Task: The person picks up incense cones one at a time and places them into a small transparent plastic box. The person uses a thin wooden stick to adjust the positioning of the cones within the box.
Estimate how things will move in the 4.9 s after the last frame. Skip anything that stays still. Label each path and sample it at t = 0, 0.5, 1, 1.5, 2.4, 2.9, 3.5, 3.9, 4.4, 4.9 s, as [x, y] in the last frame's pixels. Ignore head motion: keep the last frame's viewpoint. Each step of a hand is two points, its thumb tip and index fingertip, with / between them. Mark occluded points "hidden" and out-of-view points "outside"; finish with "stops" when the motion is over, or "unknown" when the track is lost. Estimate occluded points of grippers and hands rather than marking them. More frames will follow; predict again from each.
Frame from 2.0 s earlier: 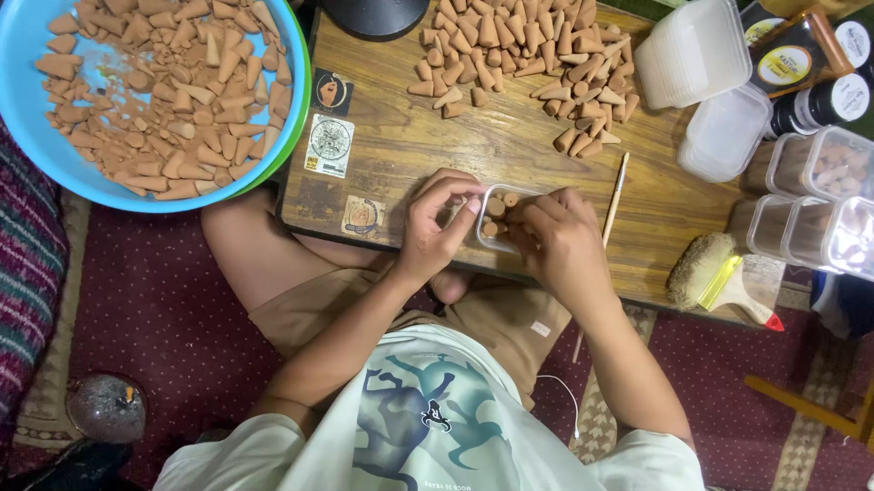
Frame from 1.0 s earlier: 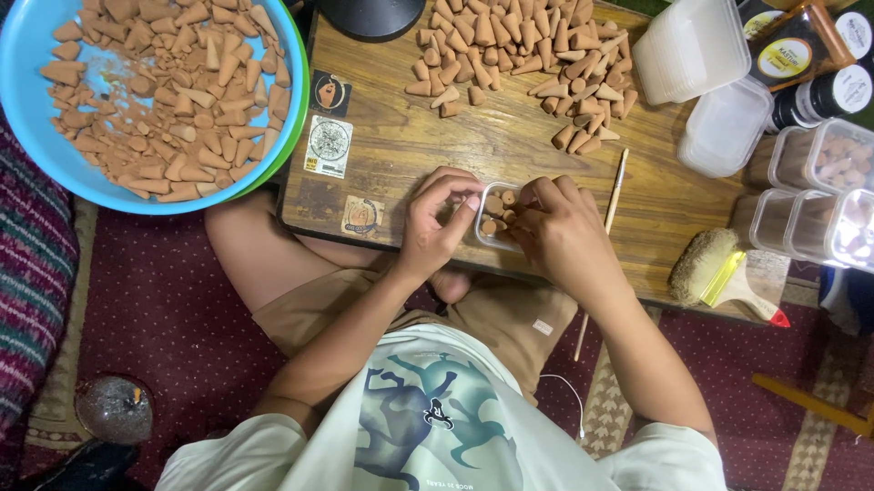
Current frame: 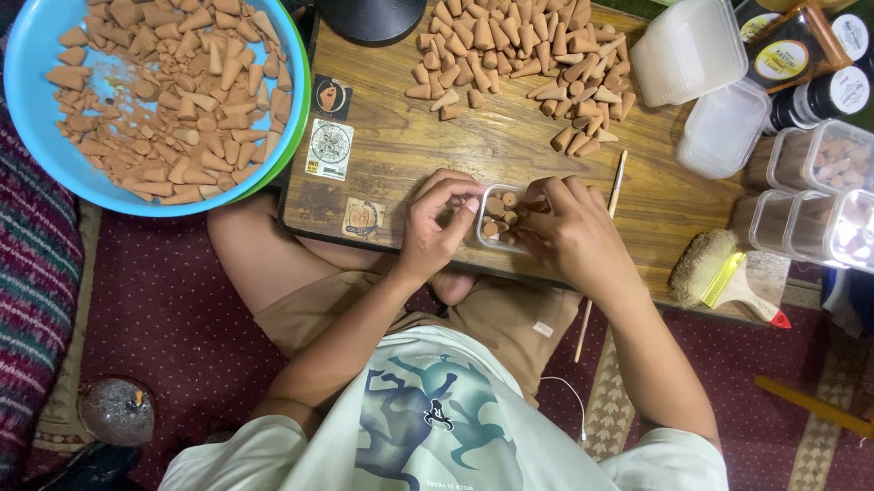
left hand: [476, 200]/[484, 193] [503, 236]/[508, 233] [515, 244]/[522, 231] [517, 223]/[523, 208] [527, 214]/[523, 209] [518, 205]/[522, 197] [517, 172]/[526, 158] [531, 106]/[533, 76] [503, 60]/[511, 29] [517, 68]/[511, 37]
right hand: [527, 238]/[530, 230] [536, 238]/[545, 233] [538, 235]/[550, 228] [541, 240]/[548, 232] [534, 233]/[543, 228] [546, 224]/[555, 218] [562, 180]/[572, 174] [568, 100]/[579, 84] [533, 42]/[541, 10] [544, 48]/[547, 18]

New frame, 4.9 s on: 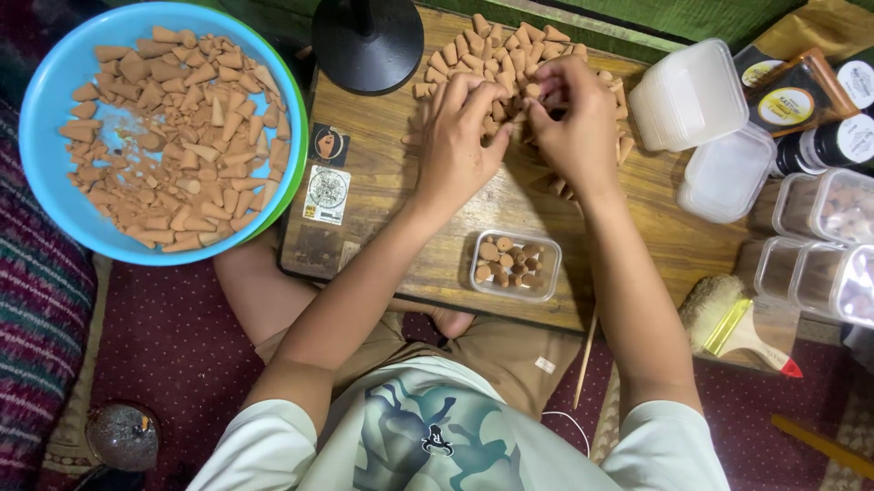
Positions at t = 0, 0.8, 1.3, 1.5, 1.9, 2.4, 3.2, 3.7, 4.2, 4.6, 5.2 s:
thin long-handled wooden paintbrush: [597, 304] [597, 304] [633, 282] [763, 274] [764, 183] [732, 218] [733, 208] [728, 212] [724, 211] [722, 204] [712, 228]
brown incense cone: [534, 91] [497, 183] [503, 165] [522, 146] [524, 112] [537, 123] [533, 129] [536, 134] [526, 126] [525, 121] [528, 130]
left hand: [509, 125]/[501, 98] [503, 191]/[498, 176] [510, 181]/[514, 156] [530, 163]/[535, 134] [524, 126]/[518, 93] [529, 131]/[531, 110] [531, 142]/[535, 117] [530, 143]/[528, 127] [529, 138]/[525, 107] [528, 132]/[530, 103] [529, 138]/[529, 112]
right hand: [536, 106]/[537, 80] [592, 277]/[612, 265] [660, 244]/[658, 220] [694, 203]/[717, 158] [655, 144]/[633, 139] [636, 154]/[630, 153] [639, 172]/[624, 171] [611, 163]/[606, 172] [613, 149]/[607, 153] [600, 164]/[593, 170] [666, 150]/[654, 139]

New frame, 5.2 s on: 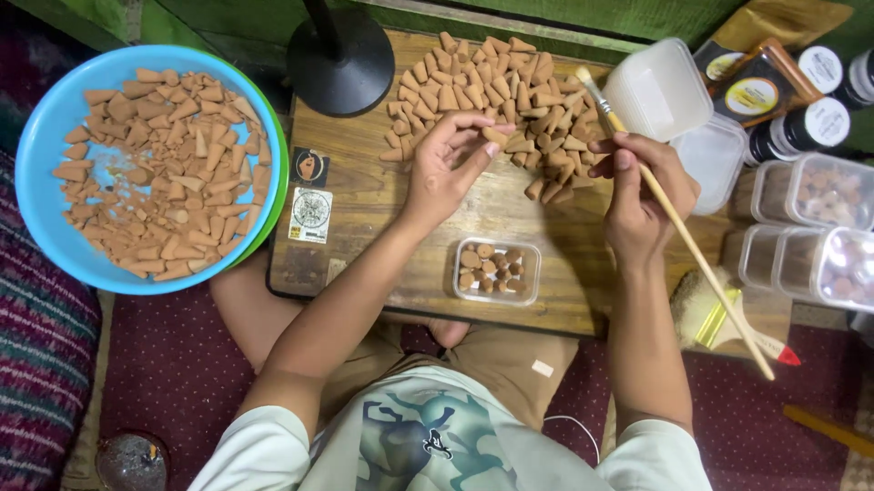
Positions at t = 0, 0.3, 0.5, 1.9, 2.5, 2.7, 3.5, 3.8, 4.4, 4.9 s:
thin long-handled wooden paintbrush: [675, 218] [584, 276] [579, 299] [584, 300] [584, 300] [584, 300] [584, 300] [584, 300] [586, 300] [584, 286]
brown incense cone: [494, 136] [475, 189] [461, 211] [461, 280] hidden hidden hidden hidden hidden hidden
left hand: [496, 143]/[494, 119] [478, 197]/[475, 178] [462, 214]/[457, 197] [464, 282]/[465, 270] [475, 304]/[480, 290] [475, 302]/[480, 289] [475, 302]/[481, 293] [472, 298]/[475, 288] [467, 250]/[473, 239] [432, 206]/[437, 201]
right hand: [627, 146]/[615, 136] [603, 254]/[583, 239] [595, 267]/[586, 259] [512, 291]/[518, 273] [503, 293]/[505, 291] [505, 296]/[505, 293] [509, 297]/[511, 298] [515, 298]/[521, 297] [584, 252]/[596, 250] [591, 265]/[592, 255]

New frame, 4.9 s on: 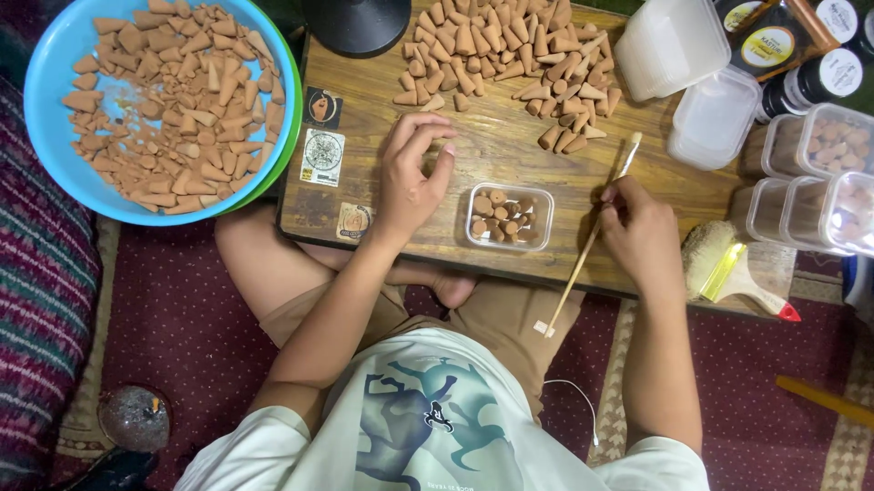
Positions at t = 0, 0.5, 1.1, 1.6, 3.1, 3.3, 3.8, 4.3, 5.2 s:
thin long-handled wooden paintbrush: [594, 235] [660, 226] [663, 151] [671, 134] [663, 145] [662, 152] [647, 148] [660, 145] [662, 139]
brown incense cone: [462, 102] [462, 102] [463, 99] [484, 97] [486, 98] [482, 97] [482, 98] [487, 94] [485, 103]
left hand: [448, 142]/[454, 136] [452, 113]/[446, 91] [472, 107]/[457, 90] [483, 112]/[485, 89] [482, 112]/[481, 92] [479, 112]/[486, 88] [483, 110]/[483, 86] [492, 107]/[489, 89] [492, 113]/[487, 97]
right hand: [601, 215]/[602, 205] [644, 184]/[655, 175] [602, 109]/[615, 92] [610, 108]/[594, 109] [592, 117]/[578, 122] [590, 121]/[576, 122] [575, 122]/[560, 123] [579, 112]/[565, 116] [583, 128]/[572, 135]

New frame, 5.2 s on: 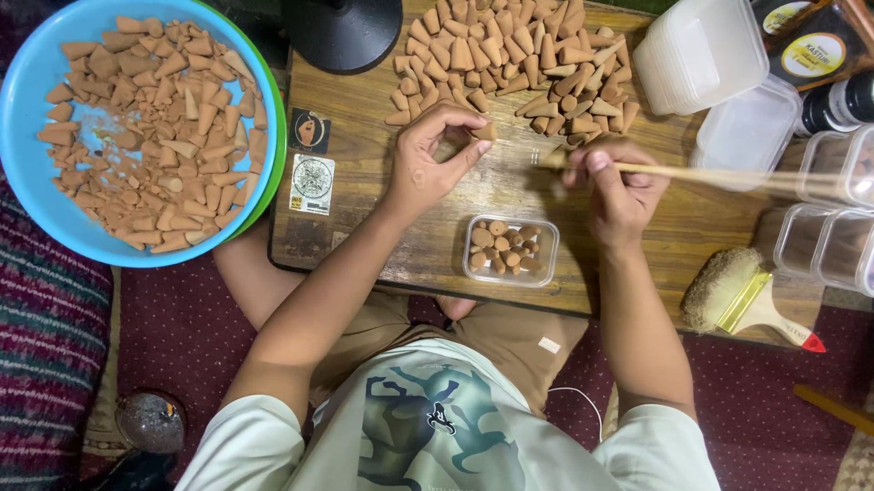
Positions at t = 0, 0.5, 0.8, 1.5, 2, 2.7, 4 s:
thin long-handled wooden paintbrush: [683, 173] [701, 264] [651, 311] [616, 277] [612, 284] stops
brown incense cone: [483, 132] [467, 129] [460, 182] [459, 226] [513, 258] hidden hidden
left hand: [492, 143]/[486, 125] [477, 143]/[468, 124] [473, 196]/[462, 175] [472, 236]/[461, 220] [514, 265]/[513, 256] [503, 269]/[512, 262] [499, 272]/[513, 253]
right hand: [594, 155]/[582, 161] [615, 182]/[612, 178] [651, 259]/[629, 240] [619, 242]/[639, 230] [545, 260]/[549, 234] [540, 254]/[544, 251] [537, 249]/[536, 244]

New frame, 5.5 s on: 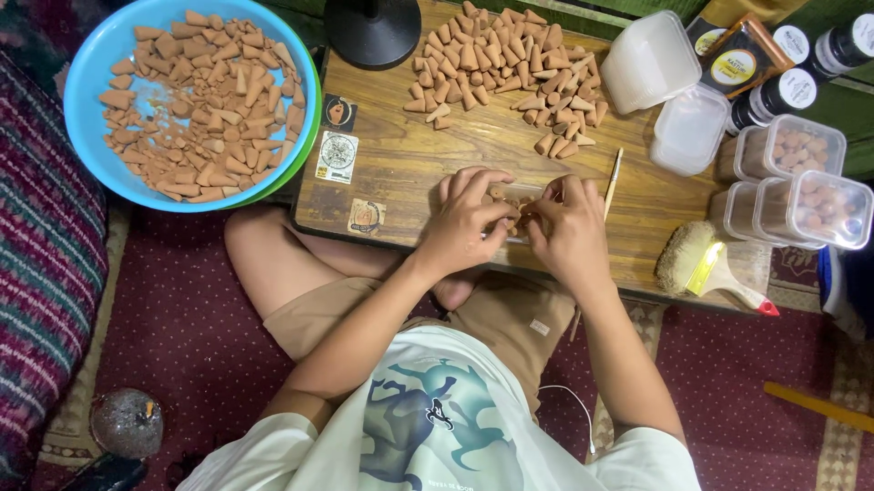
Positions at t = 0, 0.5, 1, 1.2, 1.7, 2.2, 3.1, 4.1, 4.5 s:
thin long-handled wooden paintbrush: [597, 244] [597, 244] [597, 244] [597, 243] [601, 237] [641, 247] [654, 317] [642, 292] [643, 280]
brown incense cone: [444, 123] [444, 123] [444, 123] [444, 123] [444, 122] [469, 143] [485, 222] [482, 211] [492, 195]
left hand: [503, 225]/[508, 220] [481, 204]/[495, 196] [462, 177]/[471, 167] [444, 165]/[444, 146] [440, 142]/[440, 124] [469, 151]/[471, 139] [482, 227]/[483, 209] [480, 212]/[477, 190] [488, 196]/[478, 182]
right hand: [534, 224]/[534, 218] [542, 219]/[538, 210] [581, 198]/[582, 188] [601, 215]/[621, 206] [606, 217]/[617, 204] [606, 206]/[620, 180] [582, 251]/[575, 250] [571, 255]/[562, 251] [583, 234]/[571, 228]

